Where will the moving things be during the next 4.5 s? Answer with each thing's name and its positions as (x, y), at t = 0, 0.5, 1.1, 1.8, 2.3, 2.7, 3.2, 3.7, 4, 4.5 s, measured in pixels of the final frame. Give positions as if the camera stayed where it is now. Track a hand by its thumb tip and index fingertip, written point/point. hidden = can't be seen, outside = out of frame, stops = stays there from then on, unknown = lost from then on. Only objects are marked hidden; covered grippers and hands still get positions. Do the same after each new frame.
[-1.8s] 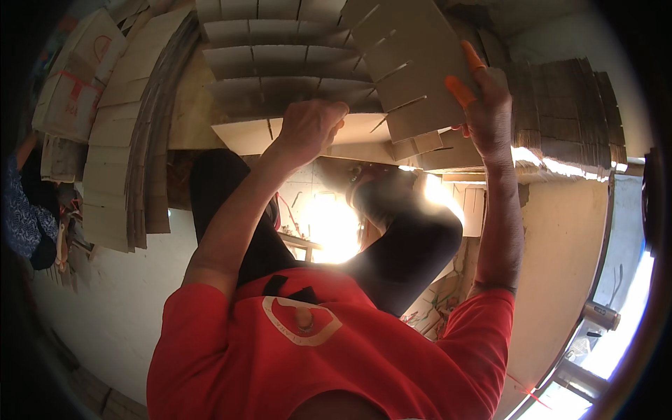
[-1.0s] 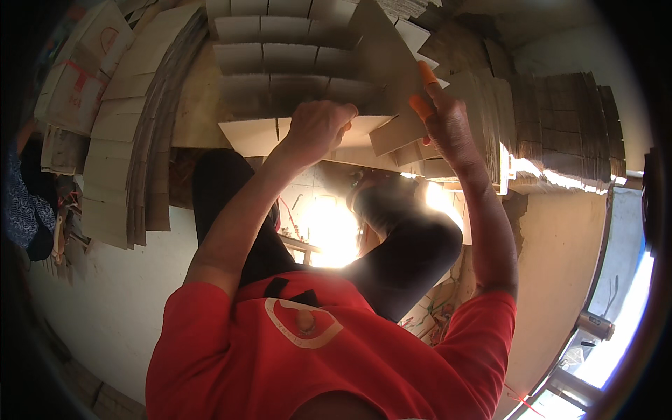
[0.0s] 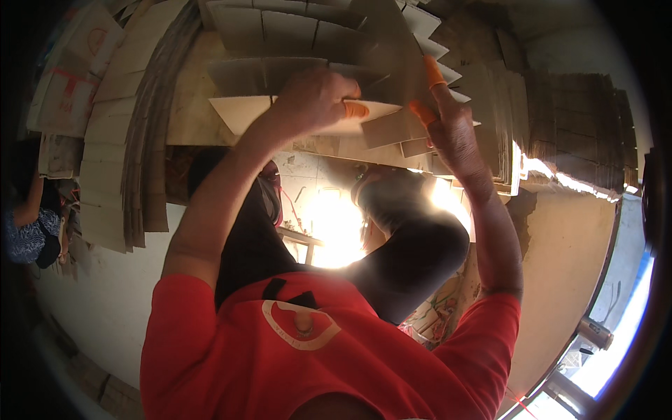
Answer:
cardboard divider grid: (310, 61) (326, 72) (348, 85) (348, 85) (300, 73) (299, 69) (301, 64) (303, 63) (306, 63) (339, 74)
short slotted cardboard sheet: (393, 68) (385, 69) (387, 144) stops
short slotted cardboard sheet: hidden hidden (486, 112) (529, 93) (386, 52) (374, 46) (359, 45) (358, 43) (335, 51) (328, 135)
left hand: (354, 106)/(354, 95) (328, 46)/(328, 38) (319, 109)/(328, 67) (331, 105)/(341, 69) (296, 104)/(296, 94) (296, 104)/(298, 95) (293, 103)/(297, 96) (299, 107)/(300, 98) (298, 105)/(299, 96) (291, 109)/(293, 88)
right hand: (417, 103)/(428, 60) (407, 120)/(408, 78) (481, 152)/(506, 137) (545, 134)/(561, 130) (430, 76)/(454, 32) (425, 68)/(442, 28) (405, 72)/(419, 30) (404, 79)/(422, 39) (369, 83)/(373, 44) (446, 98)/(457, 82)

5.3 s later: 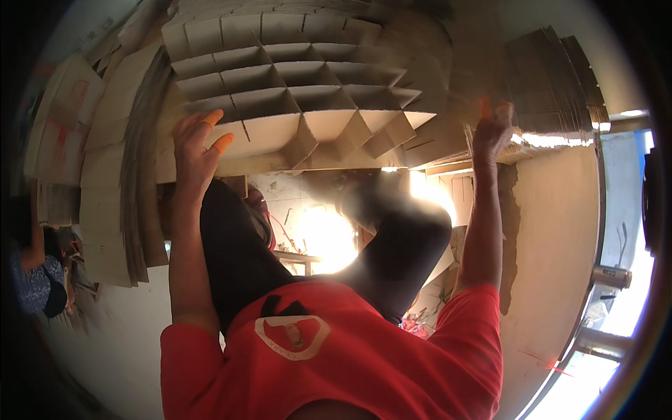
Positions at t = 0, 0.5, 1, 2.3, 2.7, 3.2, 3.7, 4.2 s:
cardboard divider grid: (299, 94) (244, 98) (236, 103) (284, 77) (288, 84) (292, 90) (283, 104) (106, 134)
short slotted cardboard sheet: (476, 63) (256, 61) (234, 73) (222, 85) (229, 90) (240, 109) hidden hidden
left hand: (226, 136)/(218, 114) (231, 132)/(232, 125) (235, 127)/(233, 121) (234, 123)/(234, 118) (233, 124)/(234, 113) (241, 129)/(239, 90) (240, 92)/(251, 75) (113, 162)/(110, 133)
right hand: (490, 102)/(493, 103) (310, 53)/(315, 13) (275, 67)/(279, 30) (251, 108)/(246, 87) (260, 117)/(248, 81) (337, 47)/(362, 22) (316, 117)/(322, 105) (407, 85)/(410, 61)

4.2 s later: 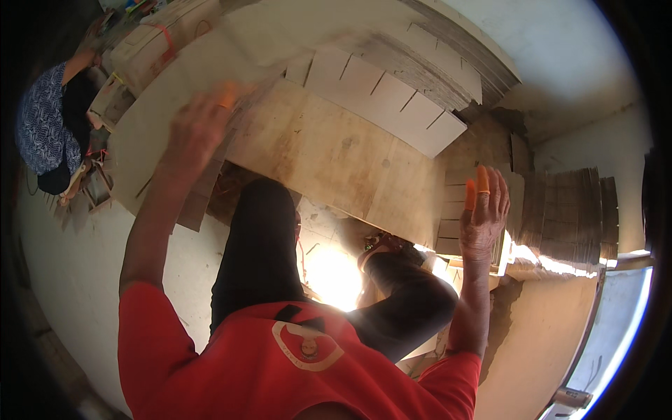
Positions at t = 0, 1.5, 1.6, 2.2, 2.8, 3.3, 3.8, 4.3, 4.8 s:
short slotted cardboard sheet: (467, 205) (505, 152) (502, 150) (494, 149) (480, 153) (469, 152) (478, 139) stops
long slotted cardboard strip: hidden (385, 100) (385, 100) (385, 104) (385, 130) (395, 159) (408, 177) (408, 175) (407, 185)
long slotted cardboard strip: hidden hidden hidden hidden (401, 102) (401, 102) (401, 102) (399, 106) (407, 119)
left hand: (213, 116)/(228, 90) (379, 115)/(387, 95) (388, 113)/(398, 94) (410, 102)/(420, 103) (415, 143)/(425, 144) (430, 186)/(443, 183) (415, 101)/(423, 88) (409, 108)/(417, 108) (420, 124)/(430, 126)
right hand: (474, 186)/(484, 169) (512, 190)/(512, 197) (509, 185)/(511, 193) (492, 180)/(504, 180) (478, 183)/(495, 176) (464, 188)/(474, 177) (467, 185)/(478, 176) (469, 181)/(486, 170) (472, 192)/(492, 176)

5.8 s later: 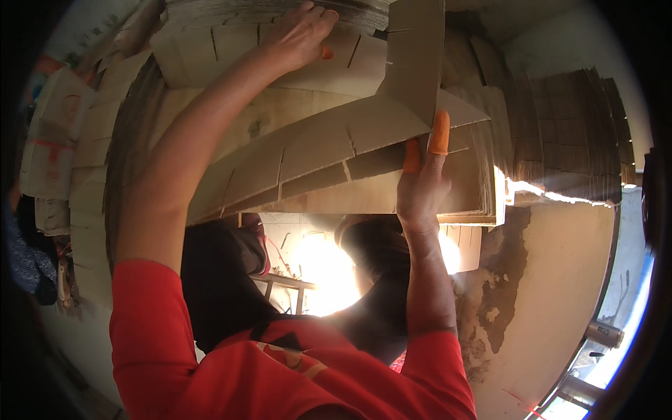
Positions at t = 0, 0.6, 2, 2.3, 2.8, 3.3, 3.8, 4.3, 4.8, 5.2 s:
short slotted cardboard sheet: (414, 63) (400, 62) (396, 74) (397, 71) (387, 67) (389, 71) (389, 78) (390, 86) (397, 96) (390, 119)
long slotted cardboard strip: (320, 181) (323, 188) (320, 191) (321, 195) (324, 190) (322, 193) (322, 194) (325, 202) (333, 207) (329, 210)
long slotted cardboard strip: (320, 142) (314, 144) (318, 159) (313, 162) (312, 149) (310, 156) (312, 163) (318, 174) (335, 184) (332, 198)
long slotted cardboard strip: (273, 58) (274, 60) (293, 96) (300, 96) (310, 105) (307, 113) (305, 122) (312, 136) (330, 140) (332, 148)
long slotted cardboard strip: hidden hidden (273, 57) (273, 57) (275, 54) (278, 58) (288, 72) (290, 83) (302, 92) (292, 98)
left hand: (331, 50)/(333, 22) (322, 43)/(331, 39) (359, 90)/(364, 81) (329, 51)/(326, 23) (321, 39)/(340, 26) (333, 40)/(341, 34) (338, 49)/(350, 44) (340, 59)/(347, 52) (338, 72)/(347, 65) (334, 83)/(339, 75)
right hand: (417, 144)/(448, 117) (412, 146)/(439, 115) (411, 157)/(424, 120) (412, 153)/(429, 121) (412, 153)/(426, 122) (412, 156)/(425, 121) (413, 165)/(424, 124) (420, 183)/(424, 135) (421, 182)/(431, 137) (416, 185)/(417, 139)

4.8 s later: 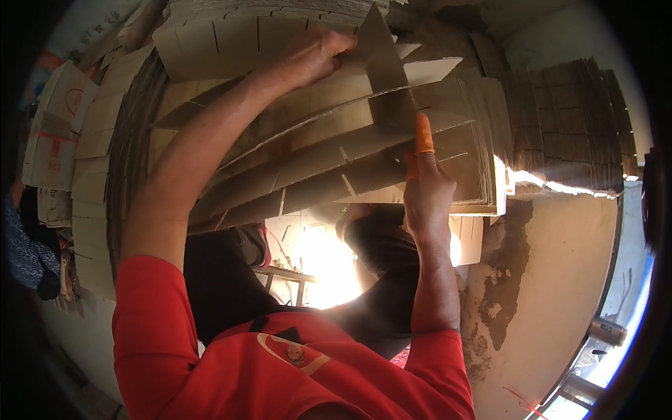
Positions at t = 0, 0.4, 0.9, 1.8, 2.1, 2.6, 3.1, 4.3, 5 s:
short slotted cardboard sheet: (386, 79) (381, 101) (387, 119) (396, 197) stops
long slotted cardboard strip: (326, 189) (322, 193) (317, 182) (310, 187) (310, 187) (298, 190) (290, 192) (285, 192) (286, 187)
long slotted cardboard strip: (320, 157) (318, 172) (316, 158) (275, 158) stops
long slotted cardboard strip: (315, 115) (319, 126) (315, 128) (287, 126) (287, 126) (287, 126) (287, 126) (287, 126) (270, 123)
long slotted cardboard strip: (294, 79) (286, 86) (304, 92) (276, 95) stops
short slotted cardboard sheet: hidden hidden (456, 138) (461, 127) (465, 115) (442, 116) (389, 123) (342, 134) (339, 131)
left hand: (332, 61)/(340, 54) (329, 73)/(333, 65) (273, 121)/(278, 98) (204, 131)/(204, 103) (251, 165)/(242, 140) (297, 190)/(291, 169) (306, 178)/(304, 168) (307, 172)/(305, 168) (308, 102)/(297, 88)
right hand: (417, 167)/(424, 121) (412, 171)/(411, 123) (417, 155)/(409, 137) (474, 158)/(482, 164) (491, 150)/(489, 151) (509, 135)/(523, 101) (442, 134)/(464, 85) (381, 147)/(383, 101) (383, 163)/(383, 116)

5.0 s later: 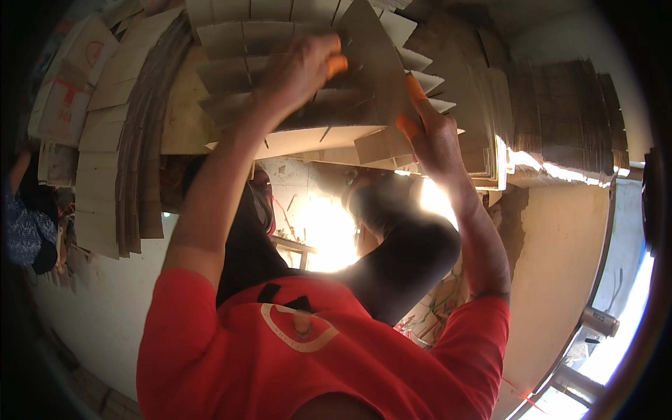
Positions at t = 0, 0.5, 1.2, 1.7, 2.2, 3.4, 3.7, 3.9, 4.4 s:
long slotted cardboard strip: (294, 39) (304, 43) (304, 45) (300, 49) (259, 43) stops
short slotted cardboard sheet: (376, 84) (380, 79) (373, 77) (370, 78) (364, 158) stops
short slotted cardboard sheet: hidden hidden hidden hidden (464, 112) (359, 61) (349, 63) (343, 62) (336, 58)
left hand: (341, 65)/(332, 52) (307, 42)/(317, 29) (307, 42)/(318, 30) (314, 45)/(323, 34) (307, 34)/(311, 16) (291, 131)/(292, 122) (295, 127)/(297, 117) stops
right hand: (404, 123)/(407, 83) (404, 114)/(406, 74) (395, 119)/(398, 84) (389, 89)/(393, 78) (455, 98)/(462, 82) (417, 101)/(426, 61) (400, 98)/(406, 64) (398, 100)/(403, 67) (390, 95)/(392, 52)

